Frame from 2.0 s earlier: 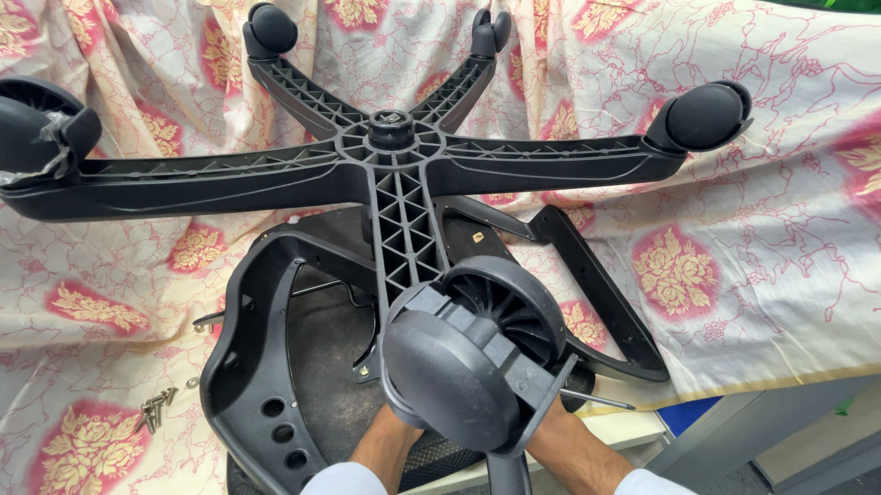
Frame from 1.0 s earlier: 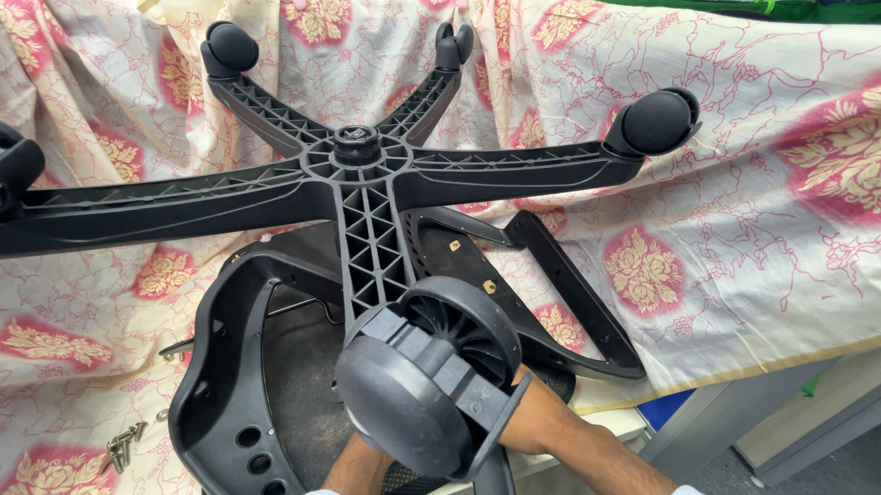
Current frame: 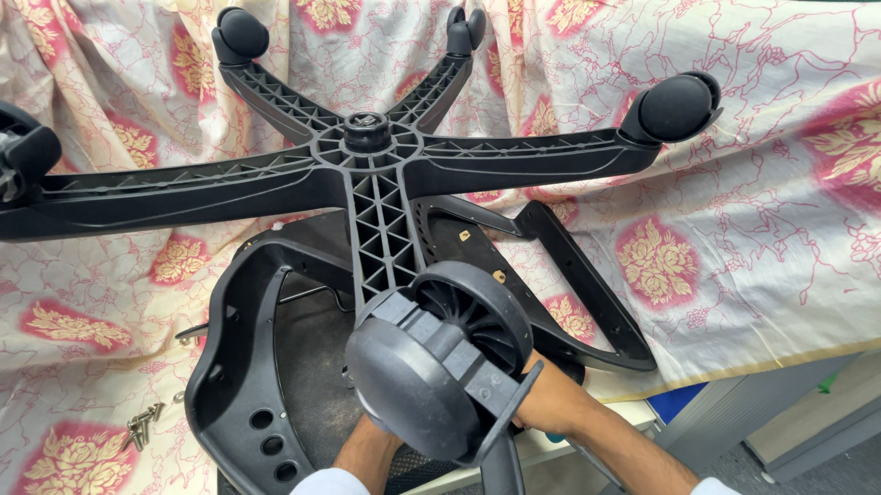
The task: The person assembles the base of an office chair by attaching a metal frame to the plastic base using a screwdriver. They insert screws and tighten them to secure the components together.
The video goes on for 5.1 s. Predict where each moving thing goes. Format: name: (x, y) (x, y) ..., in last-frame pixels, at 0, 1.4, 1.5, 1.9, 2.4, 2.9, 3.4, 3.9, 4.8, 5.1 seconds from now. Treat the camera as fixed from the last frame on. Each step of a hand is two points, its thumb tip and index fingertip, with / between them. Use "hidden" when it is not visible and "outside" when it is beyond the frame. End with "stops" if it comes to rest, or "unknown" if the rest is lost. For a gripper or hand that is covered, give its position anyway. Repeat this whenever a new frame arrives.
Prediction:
teal-handled screwdriver: (562, 439) (493, 255) (493, 255) (492, 254) (494, 255) (484, 247) (485, 248) (477, 247) (479, 285) (474, 294)
left hand: (454, 372)/(452, 373) (462, 353)/(462, 354) (458, 368)/(457, 370) (454, 370)/(453, 373) (470, 329)/(470, 331) (470, 329)/(469, 331) (466, 330)/(467, 332) (465, 334)/(466, 337) (467, 376)/(464, 381) (464, 378)/(466, 386)
right hand: (476, 380)/(487, 391) (475, 282)/(487, 231) (474, 290)/(486, 232) (476, 290)/(488, 231) (471, 290)/(495, 218) (483, 254)/(474, 195) (479, 241)/(469, 216) (473, 234)/(461, 214) (474, 239)/(464, 215) (466, 241)/(449, 216)

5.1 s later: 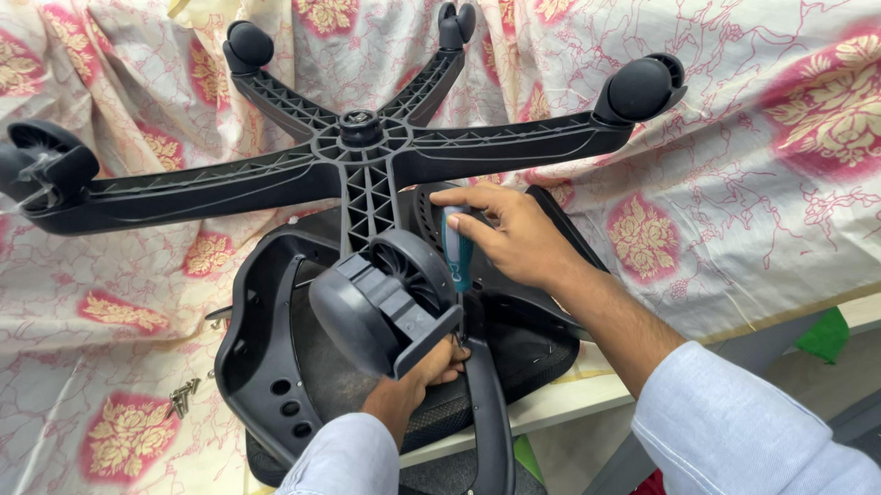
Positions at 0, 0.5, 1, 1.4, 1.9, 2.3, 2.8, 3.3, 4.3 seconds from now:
teal-handled screwdriver: (460, 269) (460, 275) (482, 273) (481, 274) (496, 274) (497, 272) (488, 268) (480, 274) (480, 277)
right hand: (450, 221)/(436, 198) (453, 232)/(438, 213) (473, 231)/(452, 208) (472, 219)/(451, 197) (489, 217)/(459, 198) (493, 215)/(466, 188) (479, 218)/(450, 192) (472, 235)/(446, 207) (461, 258)/(452, 225)

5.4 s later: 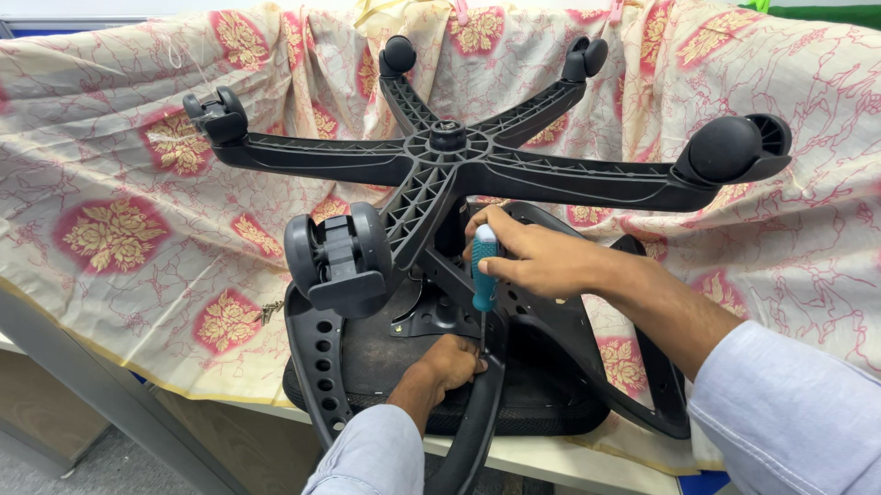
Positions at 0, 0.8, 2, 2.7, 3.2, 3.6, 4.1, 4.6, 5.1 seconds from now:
teal-handled screwdriver: (483, 289) (494, 293) (491, 298) (490, 290) (487, 288) (496, 287) (489, 294) (507, 291) (497, 289)
right hand: (477, 266)/(466, 232) (473, 267)/(520, 242) (474, 274)/(509, 252) (499, 283)/(489, 262) (495, 285)/(467, 239) (500, 285)/(494, 258) (505, 293)/(476, 249) (492, 246)/(518, 240) (504, 291)/(493, 263)

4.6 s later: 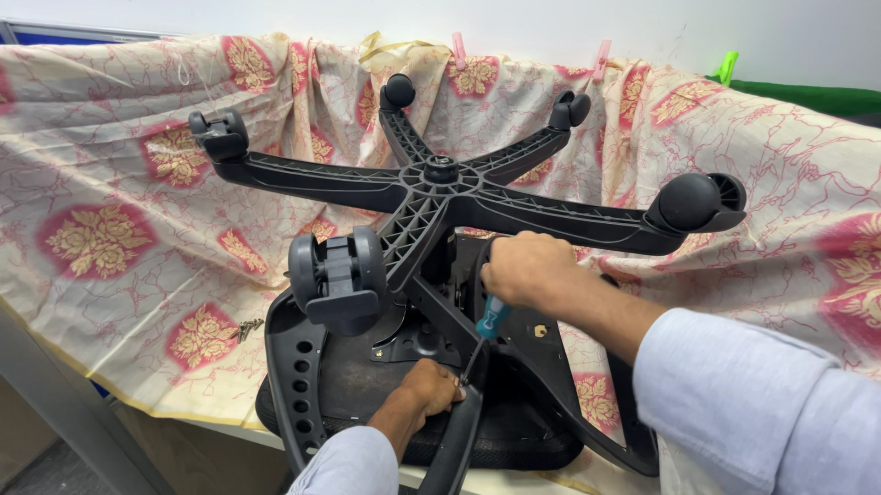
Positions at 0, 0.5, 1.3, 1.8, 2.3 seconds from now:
teal-handled screwdriver: (489, 319) (480, 316) (478, 322) (470, 319) (491, 297)
left hand: (463, 393)/(465, 395) (465, 391)/(467, 395) (462, 388)/(465, 396) (429, 379)/(422, 362) (343, 349)/(349, 338)
right hand: (477, 275)/(501, 272) (487, 319)/(477, 292) (469, 314)/(498, 296) (454, 304)/(487, 289) (511, 253)/(523, 269)

